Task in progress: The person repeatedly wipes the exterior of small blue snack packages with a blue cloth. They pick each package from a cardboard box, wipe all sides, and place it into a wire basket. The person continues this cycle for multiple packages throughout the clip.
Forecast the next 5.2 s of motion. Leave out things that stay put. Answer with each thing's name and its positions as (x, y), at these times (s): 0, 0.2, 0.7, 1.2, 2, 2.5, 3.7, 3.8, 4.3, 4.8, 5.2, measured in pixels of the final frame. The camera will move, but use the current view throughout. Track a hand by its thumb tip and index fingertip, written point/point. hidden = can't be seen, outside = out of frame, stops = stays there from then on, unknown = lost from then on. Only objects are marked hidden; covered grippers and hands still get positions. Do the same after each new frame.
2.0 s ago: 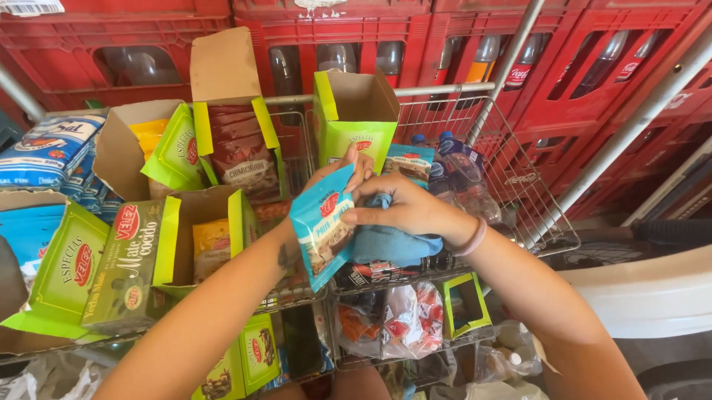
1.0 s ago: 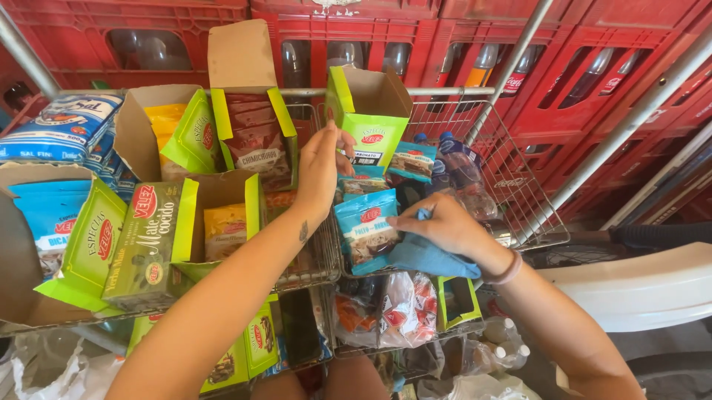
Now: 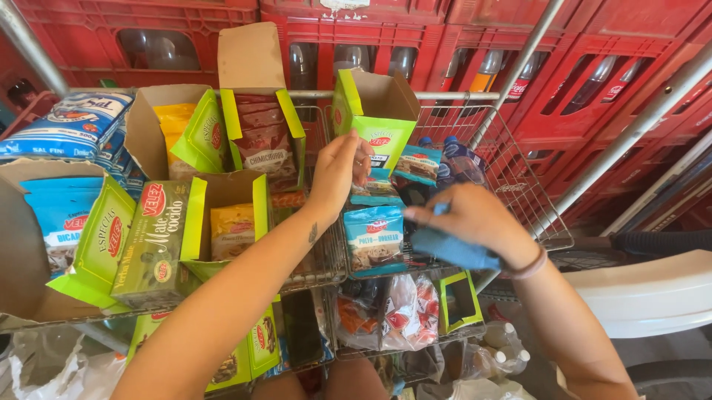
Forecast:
blue cleaning cloth: (451, 246) (460, 187) (454, 179) (454, 179) (491, 114) (471, 130) (444, 146) (446, 143) (435, 143) (353, 177) (357, 172)
blue baking powder packet: (418, 164) (418, 164) (414, 167) (414, 167) (460, 89) (424, 133) (380, 154) (372, 154) (368, 154) (360, 142) (356, 141)
left hand: (352, 132)/(371, 154) (360, 137)/(378, 162) (364, 139)/(379, 162) (366, 142)/(381, 164) (378, 147)/(387, 171) (386, 153)/(396, 148) (363, 145)/(373, 175) (348, 144)/(369, 175) (341, 132)/(349, 142) (332, 125)/(358, 137) (320, 119)/(344, 139)
right hand: (404, 212)/(419, 223) (430, 153)/(444, 158) (418, 158)/(445, 162) (418, 160)/(431, 151) (480, 84)/(491, 85) (463, 103)/(476, 106) (446, 122)/(464, 112) (455, 113)/(471, 107) (447, 110)/(454, 110) (336, 178)/(338, 162) (340, 178)/(329, 166)

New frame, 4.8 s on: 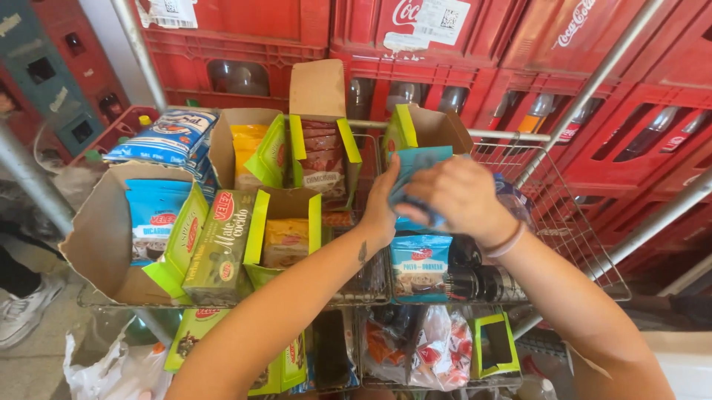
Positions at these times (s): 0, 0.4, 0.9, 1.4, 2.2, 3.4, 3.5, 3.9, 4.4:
blue cleaning cloth: (417, 203) (424, 199) (462, 145) (433, 195) (469, 151) (473, 147) (469, 154) (456, 164) (433, 194)
left hand: (398, 155)/(419, 167) (388, 148)/(407, 169) (409, 158)/(408, 162) (412, 143)/(420, 154) (416, 150)/(409, 160) (409, 150)/(397, 160) (408, 150)/(395, 161) (424, 148)/(415, 157) (403, 152)/(423, 174)
right hand: (401, 203)/(405, 188) (407, 203)/(399, 192) (452, 147)/(454, 125) (420, 197)/(423, 180) (461, 137)/(466, 125) (467, 132)/(473, 121) (461, 138)/(465, 128) (446, 149)/(450, 141) (416, 189)/(417, 182)

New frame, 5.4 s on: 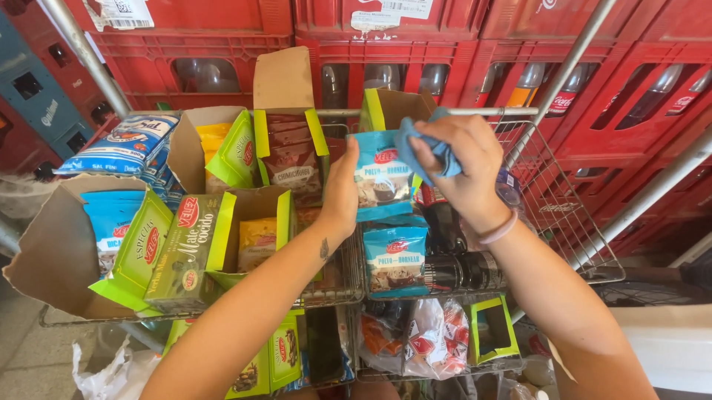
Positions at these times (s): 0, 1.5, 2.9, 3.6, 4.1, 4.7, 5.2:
blue cleaning cloth: (428, 150) (420, 154) (439, 151) (423, 218) (415, 229) (439, 185) (444, 150)
blue baking powder packet: (383, 172) (351, 152) (375, 162) (373, 184) (370, 212) (395, 143) (366, 142)
left hand: (357, 131)/(359, 138) (308, 134)/(336, 138) (344, 128)/(353, 153) (357, 133)/(369, 170) (385, 147)/(389, 177) (368, 141)/(385, 138) (343, 134)/(369, 136)
right hand: (415, 138)/(416, 128) (405, 161)/(407, 153) (428, 133)/(437, 123) (378, 191)/(360, 169) (375, 216)/(364, 189) (395, 147)/(414, 156) (437, 109)/(447, 115)

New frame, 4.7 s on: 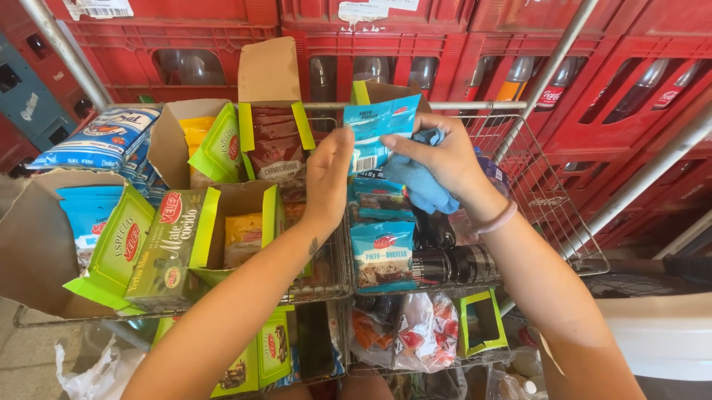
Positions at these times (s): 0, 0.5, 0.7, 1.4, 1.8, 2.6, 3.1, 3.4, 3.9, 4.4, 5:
blue cleaning cloth: (423, 178) (429, 143) (421, 143) (372, 176) (417, 123) (385, 164) (445, 118) (399, 147) (379, 157) (358, 194) (390, 182)
blue baking powder packet: (379, 136) (351, 135) (362, 142) (367, 146) (369, 155) (377, 163) (368, 156) (369, 165) (359, 159) (344, 150) (370, 161)
left hand: (351, 134)/(370, 131) (325, 126)/(354, 129) (326, 134)/(355, 138) (337, 136)/(361, 141) (349, 136)/(361, 125) (354, 137)/(383, 142) (334, 134)/(357, 119) (336, 133)/(353, 121) (329, 135)/(334, 127) (321, 126)/(325, 118) (345, 130)/(379, 143)
right hand: (379, 140)/(398, 148) (421, 101)/(432, 107) (424, 125)/(423, 129) (365, 163)/(357, 147) (420, 107)/(418, 87) (378, 154)/(377, 139) (439, 89)/(451, 81) (392, 130)/(400, 121) (365, 158)/(368, 146) (345, 195)/(343, 183) (369, 178)/(371, 164)

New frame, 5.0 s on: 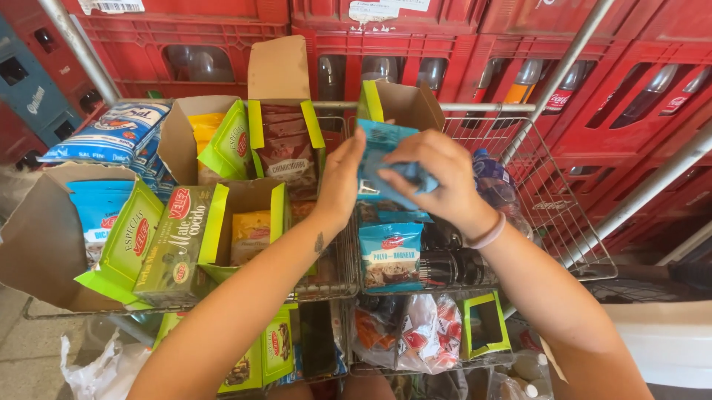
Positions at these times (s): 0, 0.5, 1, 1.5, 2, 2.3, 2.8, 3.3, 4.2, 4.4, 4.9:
blue cleaning cloth: (403, 181) (381, 189) (380, 205) (374, 201) (404, 173) (435, 146) (450, 166) (444, 187) (467, 229) (463, 186) (491, 119)
blue baking powder packet: (384, 160) (384, 154) (357, 136) (369, 148) (386, 164) (381, 155) (384, 163) (376, 206) (390, 250) stops
left hand: (360, 128)/(393, 142) (356, 133)/(382, 132) (334, 124)/(336, 109) (346, 127)/(359, 116) (366, 137)/(396, 148) (363, 128)/(384, 120) (361, 125)/(382, 138) (384, 143)/(397, 155) (385, 149)/(396, 162) (392, 153)/(399, 166) (401, 182)/(387, 185)
right hand: (382, 176)/(384, 162) (363, 186)/(369, 170) (361, 211)/(363, 201) (360, 206)/(362, 199) (384, 163)/(385, 150) (417, 113)/(425, 104) (408, 136)/(415, 98) (405, 177)/(405, 166) (405, 220)/(397, 210) (420, 164)/(424, 164) (505, 78)/(512, 93)

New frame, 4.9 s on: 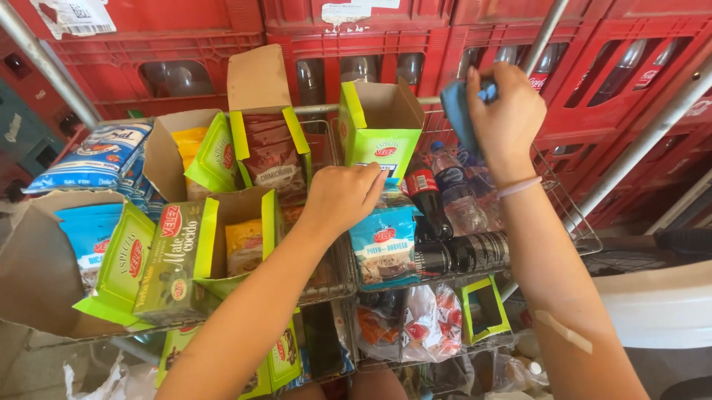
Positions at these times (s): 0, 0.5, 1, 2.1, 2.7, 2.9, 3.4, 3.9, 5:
blue cleaning cloth: (462, 111) (456, 203) (459, 202) (437, 202) stops
blue baking powder packet: (385, 247) (385, 247) (385, 247) (386, 248) (396, 246) (430, 202) (395, 59) (380, 102) (378, 113)
left hand: (384, 178)/(371, 183) (379, 181)/(374, 180) (379, 181)/(374, 180) (377, 177)/(372, 179) (378, 176)/(368, 181) (374, 174)/(365, 184) (384, 181)/(372, 185) (385, 168)/(380, 163) (378, 174)/(373, 135)
right hand: (475, 69)/(482, 83) (435, 177)/(443, 174) (443, 174)/(458, 170) (396, 224)/(400, 219) (412, 237)/(415, 240) (439, 182)/(446, 178) (409, 44)/(413, 38) (389, 89)/(393, 82) (389, 99)/(385, 93)

